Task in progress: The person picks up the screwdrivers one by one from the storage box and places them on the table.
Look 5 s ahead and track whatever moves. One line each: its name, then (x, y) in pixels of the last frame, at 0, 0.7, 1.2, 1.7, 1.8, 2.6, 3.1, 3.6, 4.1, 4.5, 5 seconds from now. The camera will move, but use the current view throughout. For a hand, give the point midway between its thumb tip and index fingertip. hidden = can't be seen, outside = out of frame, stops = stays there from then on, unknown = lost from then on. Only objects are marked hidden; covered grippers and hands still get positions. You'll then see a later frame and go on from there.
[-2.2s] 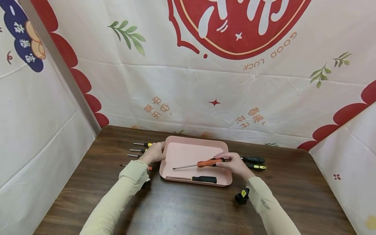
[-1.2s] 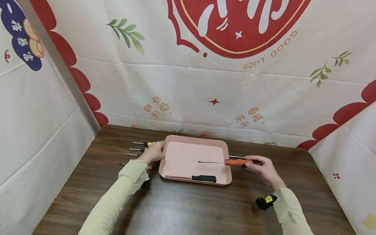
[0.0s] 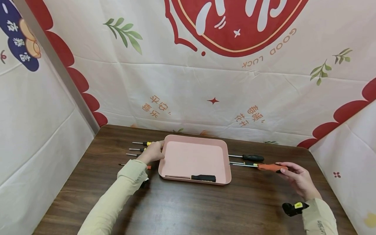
orange-handled screwdriver: (260, 166) (258, 171) (255, 171) stops
right hand: (287, 166) (284, 170) (280, 171) (278, 172) (278, 172) (275, 173) (275, 172) (276, 172) (277, 171) (276, 159) (249, 151)

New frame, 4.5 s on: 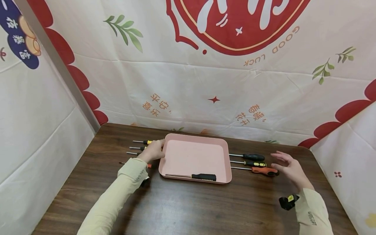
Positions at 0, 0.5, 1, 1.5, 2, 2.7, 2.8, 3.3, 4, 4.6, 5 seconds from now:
black screwdriver with yellow dots: (193, 176) (193, 176) (193, 176) (193, 176) (193, 176) (194, 175) (195, 174) (198, 171) (209, 170) (234, 170) (249, 172)
right hand: (277, 159) (250, 150) (222, 163) (216, 172) (214, 175) (215, 173) (216, 172) (219, 169) (232, 168) (259, 171) (276, 174)

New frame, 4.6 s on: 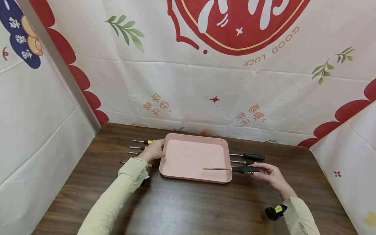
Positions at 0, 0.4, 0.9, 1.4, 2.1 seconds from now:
black screwdriver with yellow dots: (234, 169) (249, 171) (260, 175) (263, 177) hidden
right hand: (259, 170) (276, 173) (287, 176) (290, 179) unknown

